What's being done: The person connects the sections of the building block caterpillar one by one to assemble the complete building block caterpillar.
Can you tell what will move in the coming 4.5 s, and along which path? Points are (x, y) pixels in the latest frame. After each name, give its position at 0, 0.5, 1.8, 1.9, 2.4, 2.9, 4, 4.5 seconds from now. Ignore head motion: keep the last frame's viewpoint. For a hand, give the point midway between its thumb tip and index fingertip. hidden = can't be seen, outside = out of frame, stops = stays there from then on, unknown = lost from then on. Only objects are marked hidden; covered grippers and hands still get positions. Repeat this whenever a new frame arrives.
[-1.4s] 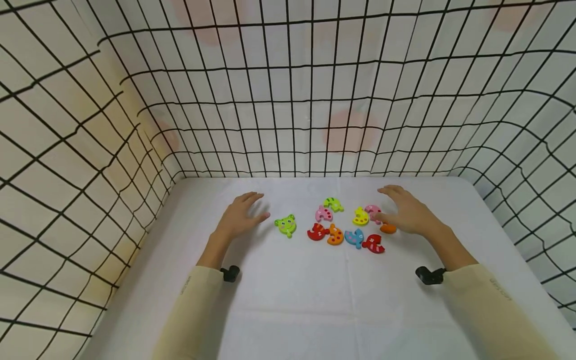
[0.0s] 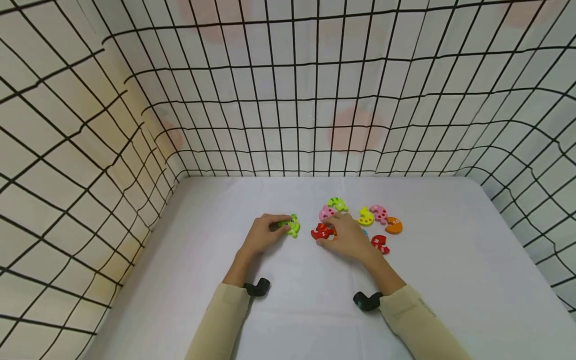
red caterpillar block: (321, 232) (314, 229) (302, 235) stops
orange spotted caterpillar block: (340, 235) (340, 235) (340, 235) (340, 235) (340, 235) (340, 235) (324, 234) (311, 236)
right hand: (324, 231) (316, 230) (302, 235) (303, 236) (328, 230) (338, 235) (323, 233) (312, 237)

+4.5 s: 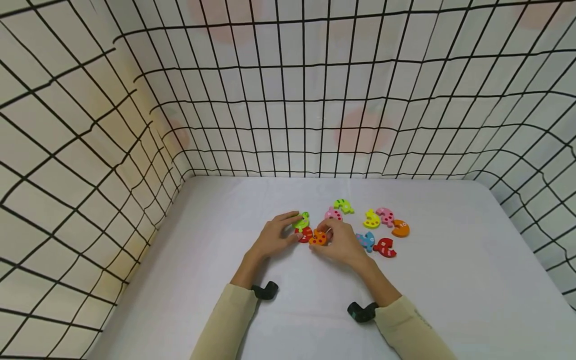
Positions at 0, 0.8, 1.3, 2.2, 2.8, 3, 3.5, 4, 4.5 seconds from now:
pink spotted caterpillar block: (334, 214) (334, 214) (334, 214) (333, 223) (333, 229) (334, 230) (334, 230) (334, 226) (325, 227)
right hand: (318, 239) (316, 240) (317, 236) (334, 226) (336, 231) (336, 231) (336, 231) (335, 229) (327, 229)

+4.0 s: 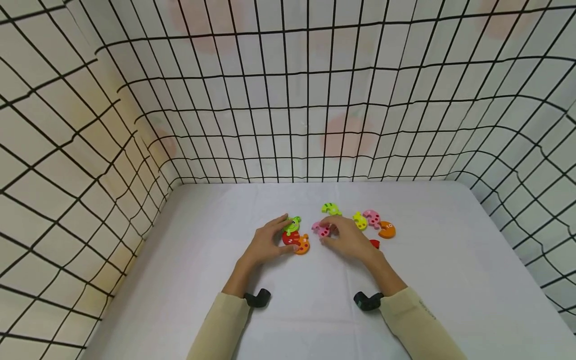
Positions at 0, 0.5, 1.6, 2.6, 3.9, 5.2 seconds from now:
pink spotted caterpillar block: (321, 229) (313, 230) (310, 236) stops
lime green caterpillar block: (331, 209) (331, 209) (331, 209) (331, 209) (334, 220) (318, 228)
right hand: (323, 232) (315, 232) (311, 238) (332, 217) (337, 222) (322, 230)

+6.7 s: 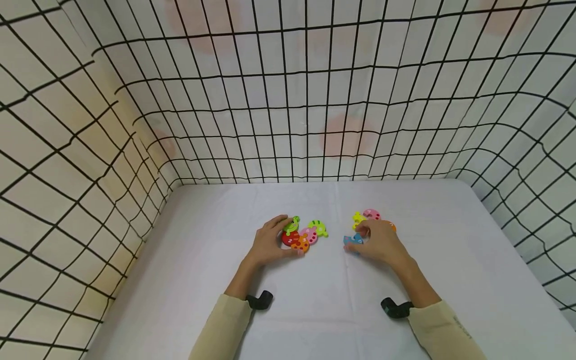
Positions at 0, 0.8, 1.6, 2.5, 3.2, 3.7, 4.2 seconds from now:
blue caterpillar block: (354, 240) (346, 236) (334, 234) (328, 236) stops
right hand: (354, 239) (349, 236) (334, 233) (330, 236) (336, 231) (357, 223) (360, 228)

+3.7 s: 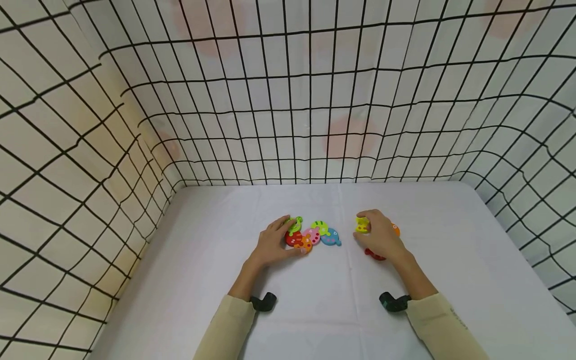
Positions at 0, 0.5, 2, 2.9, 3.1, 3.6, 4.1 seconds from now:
yellow spotted caterpillar block: (362, 225) (360, 230) (347, 238) (340, 244) stops
right hand: (360, 225) (363, 230) (350, 239) (342, 245) (342, 245) (359, 240) (374, 245)

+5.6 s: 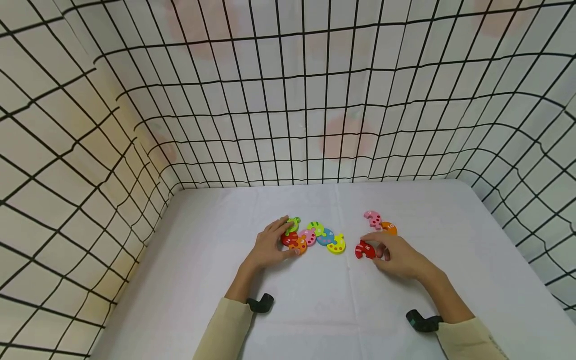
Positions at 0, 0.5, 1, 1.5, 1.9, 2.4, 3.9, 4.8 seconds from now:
red caterpillar block: (365, 250) (364, 250) (357, 234) (346, 231) stops
right hand: (371, 249) (366, 252) (361, 238) (349, 235) (348, 236) (348, 238) (378, 221) (375, 219)

